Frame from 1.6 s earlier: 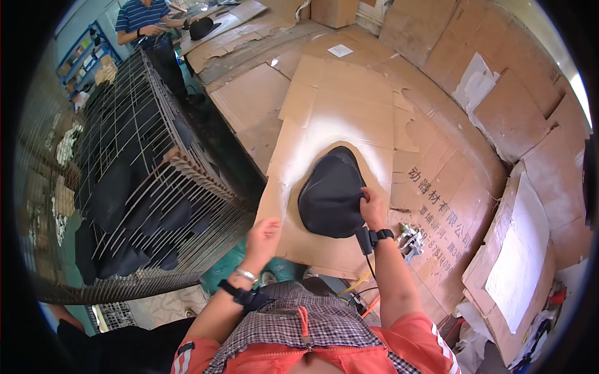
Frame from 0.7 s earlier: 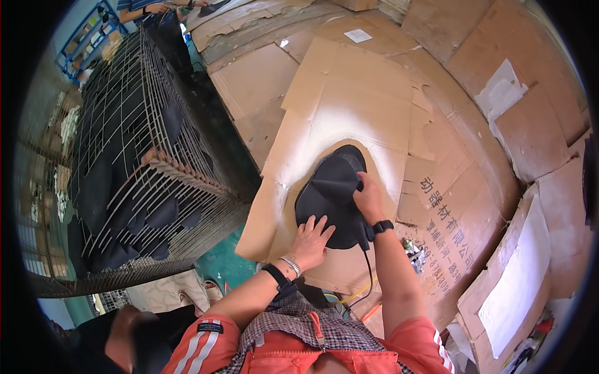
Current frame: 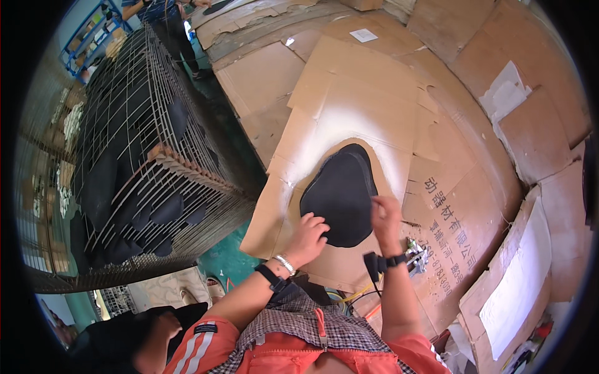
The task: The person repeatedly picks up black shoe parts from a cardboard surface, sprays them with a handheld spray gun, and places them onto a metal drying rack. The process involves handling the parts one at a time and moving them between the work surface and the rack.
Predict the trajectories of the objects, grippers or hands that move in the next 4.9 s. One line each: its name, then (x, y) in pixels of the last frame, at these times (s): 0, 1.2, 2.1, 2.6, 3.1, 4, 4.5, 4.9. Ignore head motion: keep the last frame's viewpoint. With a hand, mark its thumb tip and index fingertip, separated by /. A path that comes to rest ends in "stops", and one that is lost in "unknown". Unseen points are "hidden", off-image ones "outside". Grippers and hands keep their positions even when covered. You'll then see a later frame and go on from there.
metal spray gun: (416, 255) (395, 236) (395, 369) outside outside (408, 371) (409, 334) (387, 296)
black pear-shaped fabric piece: (338, 198) (341, 199) (341, 199) (341, 199) (341, 199) (343, 200) (328, 197) (116, 90)
left hand: (323, 238)/(327, 229) (262, 261)/(262, 258) (267, 259)/(267, 256) (270, 257)/(271, 254) (287, 236)/(287, 233) (311, 213)/(308, 210) (334, 175)/(332, 171) (111, 55)/(117, 50)
right hand: (374, 207)/(376, 198) (382, 247)/(389, 240) outside/(396, 359) outside/(383, 371) outside/(383, 369) outside/(406, 360) (389, 347)/(405, 328) (373, 308)/(376, 291)

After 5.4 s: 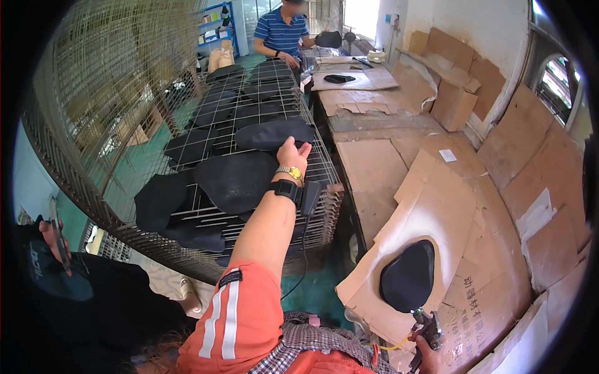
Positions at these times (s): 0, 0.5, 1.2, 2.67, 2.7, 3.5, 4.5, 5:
metal spray gun: (428, 328) (419, 320) (398, 306) (384, 303) (384, 304) (394, 313) (388, 309) (383, 310)
left hand: (289, 135)/(292, 140) (387, 210)/(390, 215) (324, 245)/(325, 230) (298, 254)/(300, 238) (299, 255)/(301, 239) (311, 250)/(273, 206) (150, 224)/(127, 215) (198, 236)/(175, 205)
right hand: (418, 334)/(421, 326) (411, 328)/(412, 317) (392, 317)/(391, 305) (377, 314)/(375, 300) (378, 315)/(375, 301) (386, 326)/(389, 307) (381, 320)/(382, 309) (377, 316)/(377, 302)

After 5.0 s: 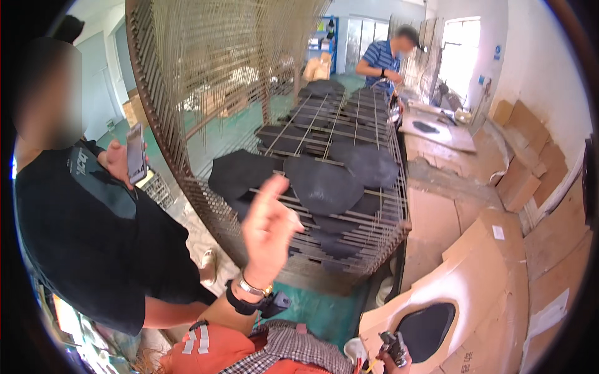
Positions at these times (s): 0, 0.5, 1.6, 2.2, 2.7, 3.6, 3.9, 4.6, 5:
metal spray gun: (394, 347) (391, 345) outside outside outside outside outside outside outside
black pear-shaped fabric piece: (426, 331) (426, 331) (426, 331) (426, 331) (426, 331) (431, 329) (434, 330) (451, 331) (485, 316)
left hand: (292, 214)/(280, 180) (333, 204)/(312, 158) (373, 308)/(379, 303) (378, 323)/(383, 320) (382, 327)/(384, 323) (393, 332)/(389, 334) (395, 331)/(393, 335) (435, 328)/(441, 321) (469, 298)/(478, 287)
right hand: (386, 351)/(391, 339) (383, 351)/(390, 336) outside outside outside outside outside outside outside

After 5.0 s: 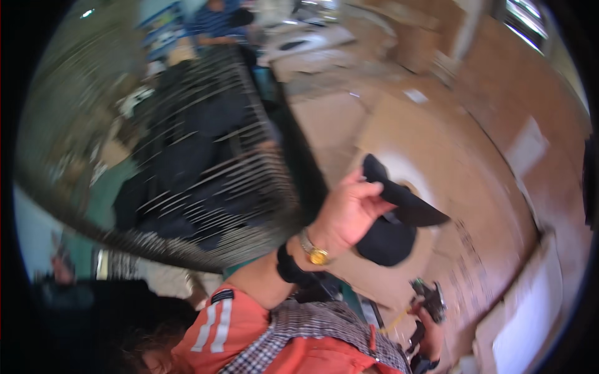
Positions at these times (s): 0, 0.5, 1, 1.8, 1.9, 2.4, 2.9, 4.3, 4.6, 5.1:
metal spray gun: (431, 299) (377, 246) (344, 235) (438, 343) (428, 348) (412, 365) outside outside (432, 368) (446, 346)
black pear-shaped fabric piece: (402, 198) (171, 110) (135, 146) hidden hidden hidden hidden hidden hidden hidden
black pear-shaped fabric piece: (386, 241) (386, 241) (386, 241) (386, 241) (389, 225) (390, 228) (389, 228) (389, 228) (390, 227) (397, 222)
left hand: (377, 183)/(384, 164) (145, 91)/(151, 82) (134, 161)/(138, 163) (343, 222)/(348, 211) (363, 249)/(370, 235) (357, 245)/(361, 233) (333, 235)/(337, 227) (349, 236)/(351, 231) (360, 238)/(358, 230) (380, 228)/(380, 227)
right hand: (420, 310)/(421, 301) (371, 262)/(371, 249) (336, 251)/(339, 232) (420, 352)/(436, 336) (411, 356)/(428, 339) (395, 371)/(412, 357) outside/(420, 366) outside/(424, 363) (414, 373)/(431, 357) (430, 356)/(440, 341)

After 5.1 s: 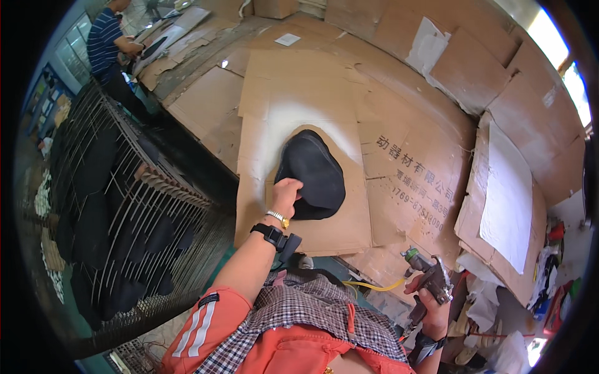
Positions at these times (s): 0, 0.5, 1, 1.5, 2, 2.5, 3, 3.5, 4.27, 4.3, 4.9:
metal spray gun: (431, 275) (383, 235) (310, 219) (301, 213) (323, 203) (412, 250) (413, 285) (418, 311) (422, 303) (420, 303) (430, 292)
black pear-shaped fabric piece: (313, 172) (207, 150) (64, 125) (63, 183) hidden hidden hidden hidden hidden hidden hidden
left hand: (300, 184)/(300, 183) (170, 137)/(180, 124) (42, 131)/(45, 124) (69, 154)/(74, 156) (32, 183)/(34, 176) (161, 190)/(166, 185) (200, 198)/(202, 195) (217, 215)/(219, 212) (271, 211)/(270, 207) (275, 210)/(274, 206) (288, 205)/(286, 203)
right hand: (420, 293)/(421, 271) (381, 251)/(375, 230) (307, 235)/(301, 214) (300, 227)/(296, 222) (320, 219)/(317, 207) (404, 267)/(400, 250) (404, 303)/(406, 279) (410, 324)/(411, 311) (413, 312)/(413, 300) (412, 312)/(412, 300) (421, 306)/(419, 294)

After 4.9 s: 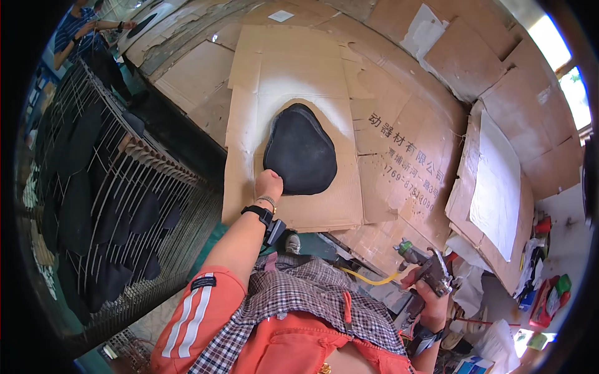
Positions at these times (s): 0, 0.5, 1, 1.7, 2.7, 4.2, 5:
metal spray gun: (429, 268) (431, 242) (383, 198) (311, 172) (209, 160) (204, 270) (208, 292)
black pear-shaped fabric piece: (300, 151) (301, 149) (289, 131) hidden hidden hidden hidden
left hand: (278, 179)/(275, 178) (282, 164)/(280, 163) (266, 113)/(268, 108) unknown
right hand: (420, 283)/(417, 271) (423, 258)/(421, 245) (380, 214)/(373, 206) (311, 187)/(305, 181) (210, 172)/(211, 173) (212, 281)/(211, 280) (214, 304)/(209, 295)

